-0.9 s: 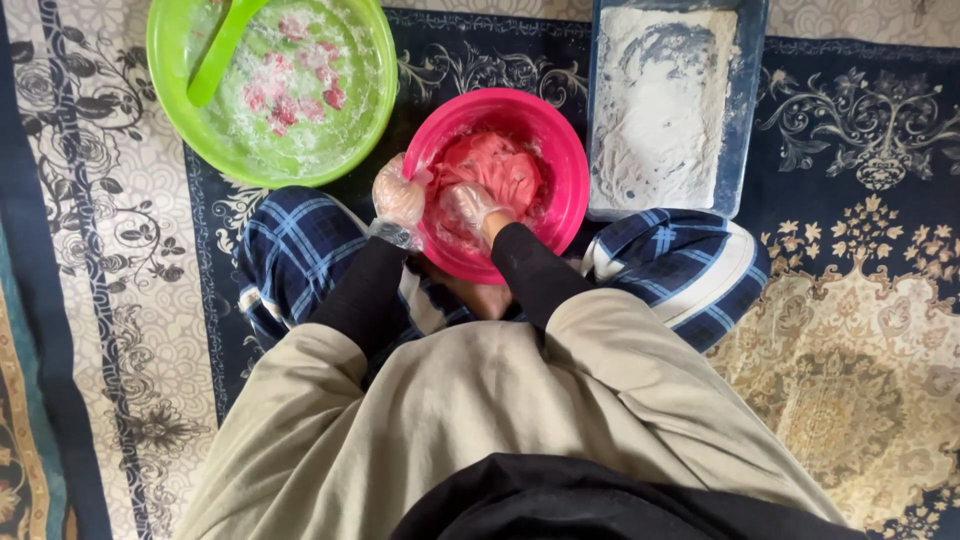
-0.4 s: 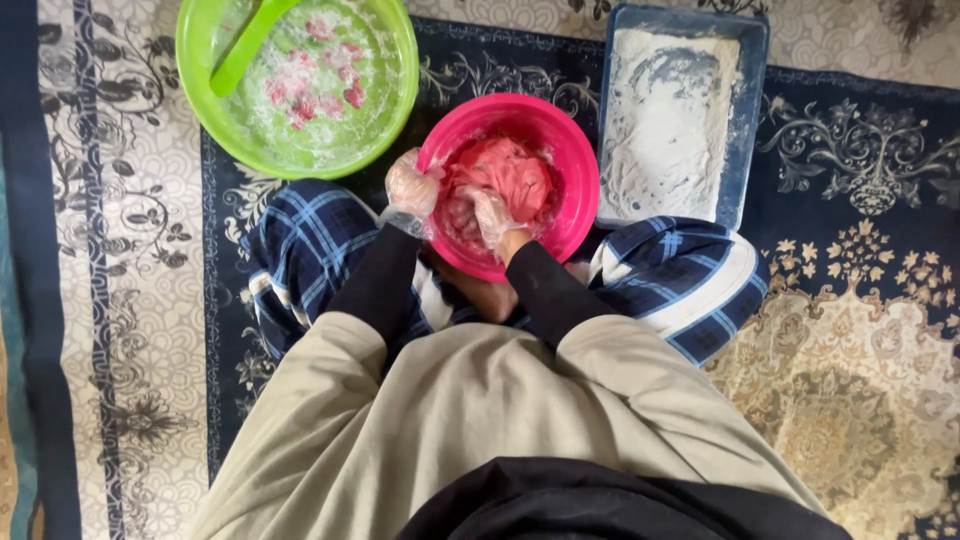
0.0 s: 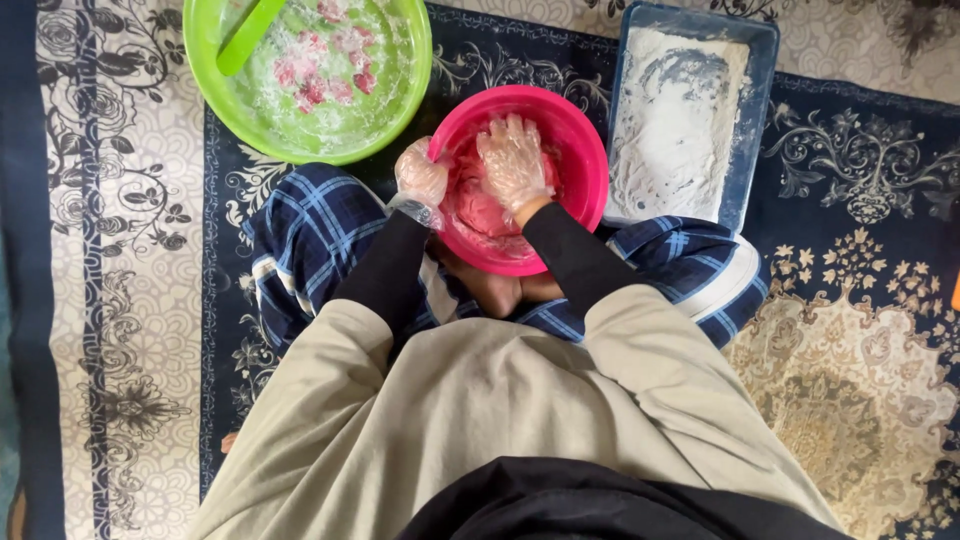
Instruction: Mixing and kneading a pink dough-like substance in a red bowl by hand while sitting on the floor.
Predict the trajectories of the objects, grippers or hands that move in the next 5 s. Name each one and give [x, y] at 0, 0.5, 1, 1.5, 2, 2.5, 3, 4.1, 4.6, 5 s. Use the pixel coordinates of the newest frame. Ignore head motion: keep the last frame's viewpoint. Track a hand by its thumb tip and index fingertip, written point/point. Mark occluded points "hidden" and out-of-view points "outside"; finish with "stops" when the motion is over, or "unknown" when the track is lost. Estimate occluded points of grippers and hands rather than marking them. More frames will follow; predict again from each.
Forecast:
red plastic bowl: [514, 180] [515, 185] [516, 181] [514, 184] [497, 171] stops
left hand: [451, 155]/[448, 148] [449, 154]/[448, 147] [441, 151]/[438, 145] [439, 152]/[432, 143] [426, 145]/[415, 137] [420, 149]/[410, 142] [431, 156]/[407, 149] [471, 146]/[472, 151] [468, 162]/[473, 150] [474, 156]/[473, 154]
right hand: [490, 174]/[484, 145] [488, 177]/[492, 160] [482, 159]/[485, 160] [488, 181]/[492, 182] [484, 204]/[481, 182] [484, 240]/[487, 200] [508, 238]/[504, 207] stops

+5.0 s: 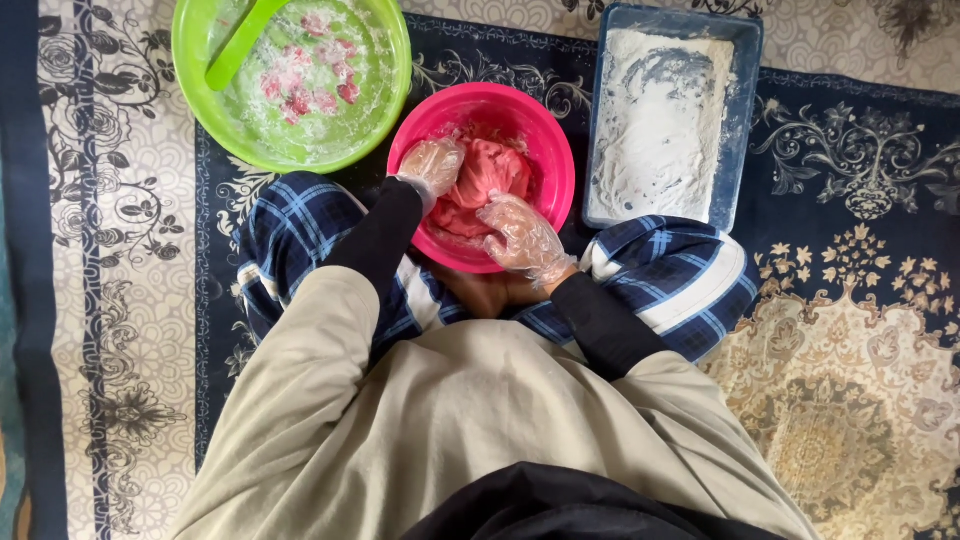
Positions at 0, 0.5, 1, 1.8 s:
small piece of pink dough: hidden hidden [443, 159] [487, 207]
left hand: [456, 161]/[457, 159] [461, 168]/[464, 160] [454, 160]/[446, 141] [503, 225]/[505, 195]
right hand: [490, 235]/[483, 214] [490, 236]/[481, 215] [487, 237]/[479, 220] [501, 207]/[504, 202]

